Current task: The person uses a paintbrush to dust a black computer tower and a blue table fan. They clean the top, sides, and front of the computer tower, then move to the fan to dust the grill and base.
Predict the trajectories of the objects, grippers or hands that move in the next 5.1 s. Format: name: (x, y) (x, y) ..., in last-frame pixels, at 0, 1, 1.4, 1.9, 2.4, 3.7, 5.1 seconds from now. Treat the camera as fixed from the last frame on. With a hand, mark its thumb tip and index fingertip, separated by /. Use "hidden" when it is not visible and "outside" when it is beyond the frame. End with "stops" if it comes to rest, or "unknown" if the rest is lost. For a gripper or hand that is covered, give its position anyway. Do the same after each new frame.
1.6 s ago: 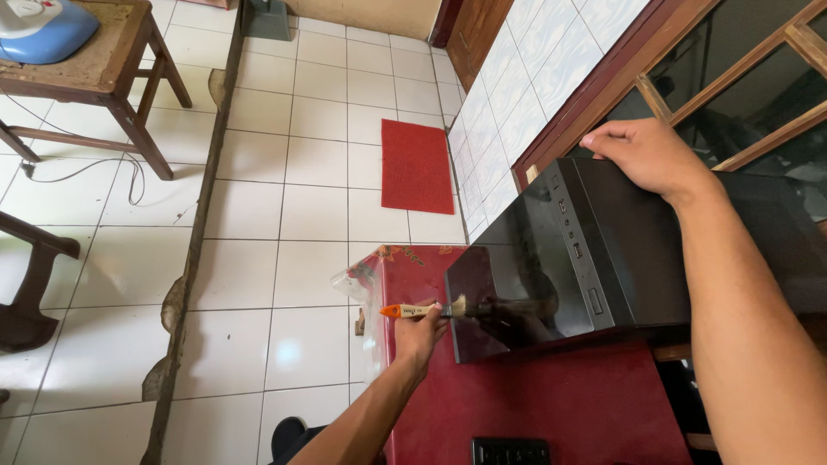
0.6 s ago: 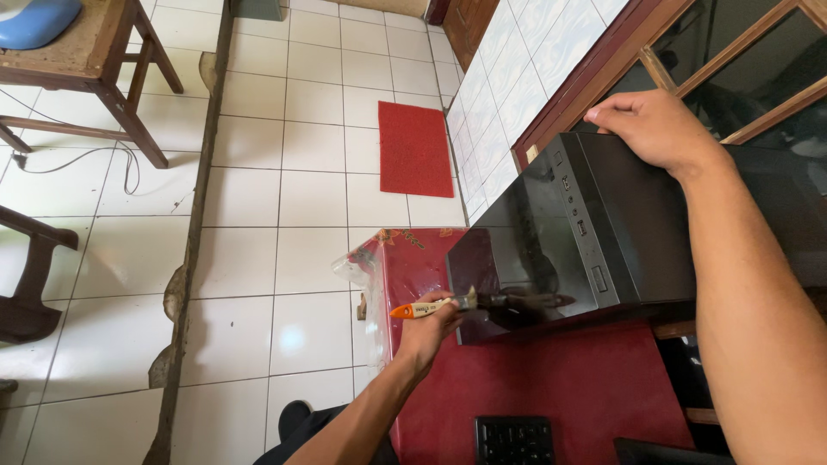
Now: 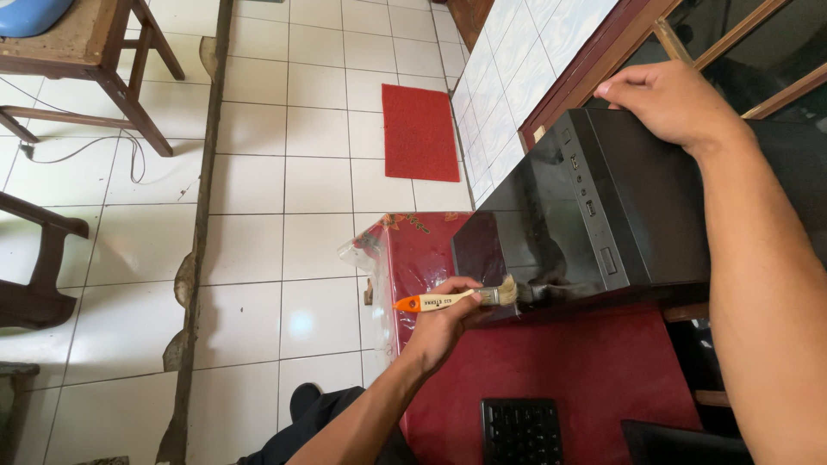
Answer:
paintbrush with orange-tipped handle: (455, 298) (463, 270) (473, 267) (492, 274) (489, 223) (497, 146) (511, 154)
left hand: (470, 298)/(473, 292) (483, 271)/(486, 265) (496, 268)/(499, 262) (516, 272)/(518, 265) (519, 230)/(520, 214) (540, 163)/(541, 147) (551, 167)/(550, 154)

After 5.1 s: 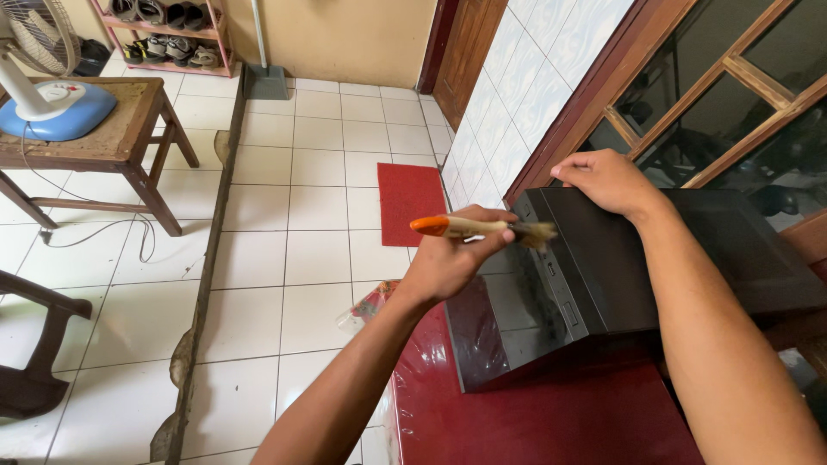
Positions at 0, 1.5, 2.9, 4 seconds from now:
paintbrush with orange-tipped handle: (483, 229) (497, 264) (521, 172) (729, 188)
left hand: (516, 239)/(517, 228) (521, 280)/(525, 268) (538, 177)/(548, 184) (696, 132)/(723, 146)
right hand: (556, 172)/(555, 178) (594, 177)/(589, 181) (682, 274)/(697, 272) (658, 234)/(708, 236)

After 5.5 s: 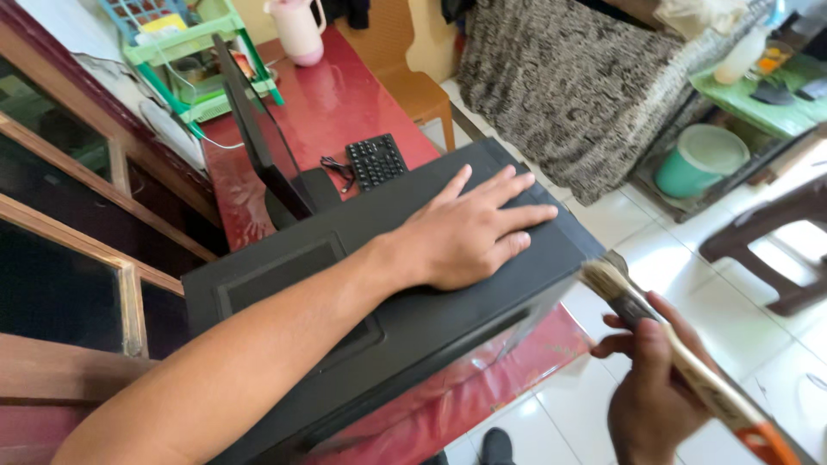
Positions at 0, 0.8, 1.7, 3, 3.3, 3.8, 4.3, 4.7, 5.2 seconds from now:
paintbrush with orange-tipped handle: (685, 362) outside outside outside outside outside outside outside outside
left hand: (523, 242)/(550, 210) (559, 264)/(589, 226) (554, 294)/(608, 270) (546, 293)/(603, 271) (547, 292)/(601, 271) (549, 292)/(605, 271) (550, 294)/(605, 272) (551, 296)/(605, 274) (556, 301)/(609, 279)
right hand: (648, 323)/(651, 300) (459, 463)/(460, 428) outside outside/(420, 448) outside/(420, 445) outside/(402, 451) (438, 442)/(455, 409) (440, 440)/(456, 404) (465, 431)/(484, 397)

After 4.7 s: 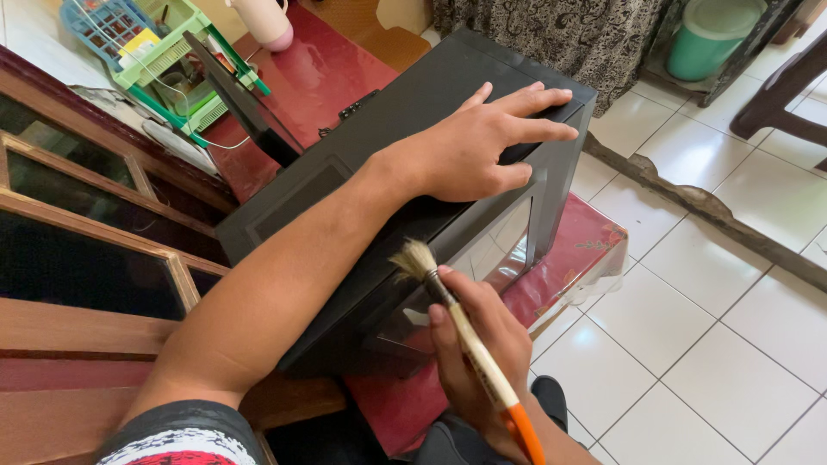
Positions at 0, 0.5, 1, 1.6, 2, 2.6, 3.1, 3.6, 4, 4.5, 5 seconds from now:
paintbrush with orange-tipped handle: (472, 342) (491, 347) (520, 336) (656, 224) (617, 258) (625, 233) (663, 208) (659, 211) (633, 239) (626, 252) (588, 292)
left hand: (521, 174)/(570, 136) (526, 177)/(574, 140) (538, 144)/(573, 117) (540, 154)/(575, 128) (549, 171)/(578, 116) (544, 172)/(574, 119) (545, 188)/(578, 120) (538, 192)/(577, 120) (538, 187)/(578, 115) (539, 189)/(581, 118) (539, 190)/(583, 120)
right hand: (427, 318)/(431, 280) (456, 314)/(466, 277) (486, 319)/(483, 283) (621, 192)/(631, 162) (598, 231)/(587, 222) (596, 208)/(588, 186) (621, 174)/(621, 146) (628, 184)/(632, 157) (590, 220)/(583, 192) (609, 235)/(604, 217) (572, 273)/(562, 265)

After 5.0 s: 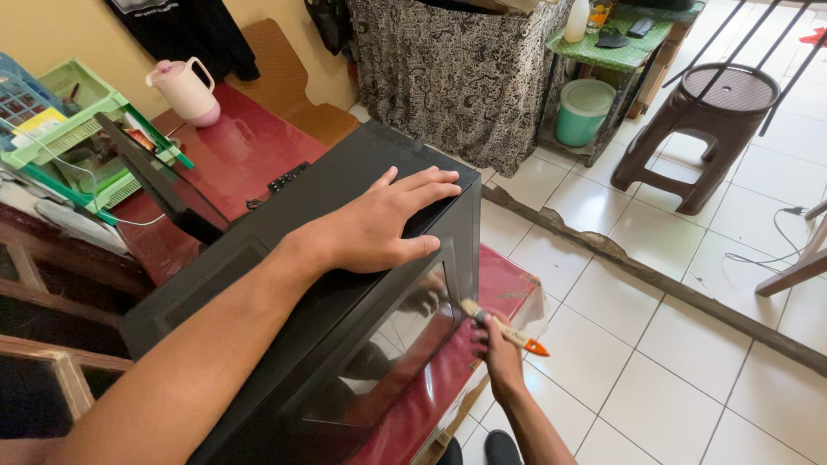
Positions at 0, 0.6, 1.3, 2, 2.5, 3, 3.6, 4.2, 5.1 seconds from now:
paintbrush with orange-tipped handle: (504, 329) (464, 375) (459, 390) (391, 462) outside outside outside outside (398, 419)
right hand: (488, 315)/(479, 308) (447, 370)/(437, 365) (442, 383)/(435, 374) (380, 464)/(370, 448) outside/(360, 447) outside/(335, 450) outside/(301, 449) outside/(260, 463) (360, 406)/(358, 371)

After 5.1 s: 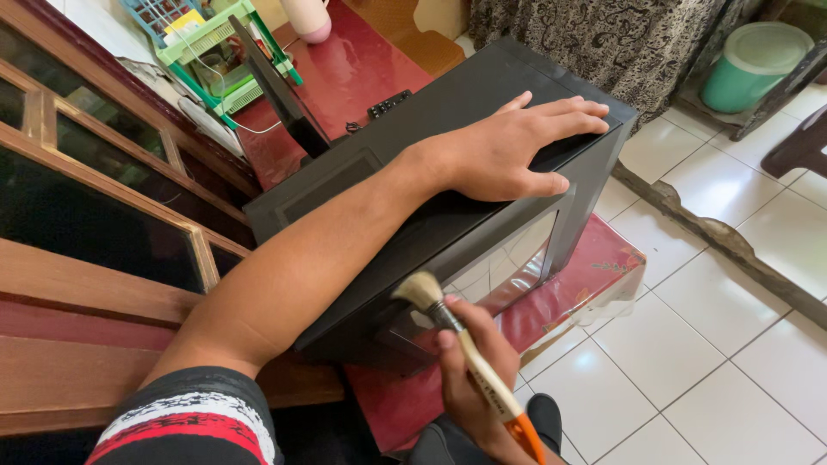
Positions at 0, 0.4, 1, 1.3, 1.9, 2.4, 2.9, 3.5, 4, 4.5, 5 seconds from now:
paintbrush with orange-tipped handle: (474, 360) (493, 353) (491, 354) (421, 396) (534, 332) (508, 368) (490, 380) (602, 296) (613, 292) (609, 292) (572, 318)
right hand: (439, 336)/(444, 303) (465, 331)/(475, 302) (465, 331)/(469, 298) (408, 364)/(407, 333) (499, 307)/(508, 278) (479, 334)/(486, 301) (472, 352)/(470, 320) (575, 273)/(582, 244) (592, 263)/(586, 238) (588, 272)/(586, 246) (549, 297)/(548, 273)

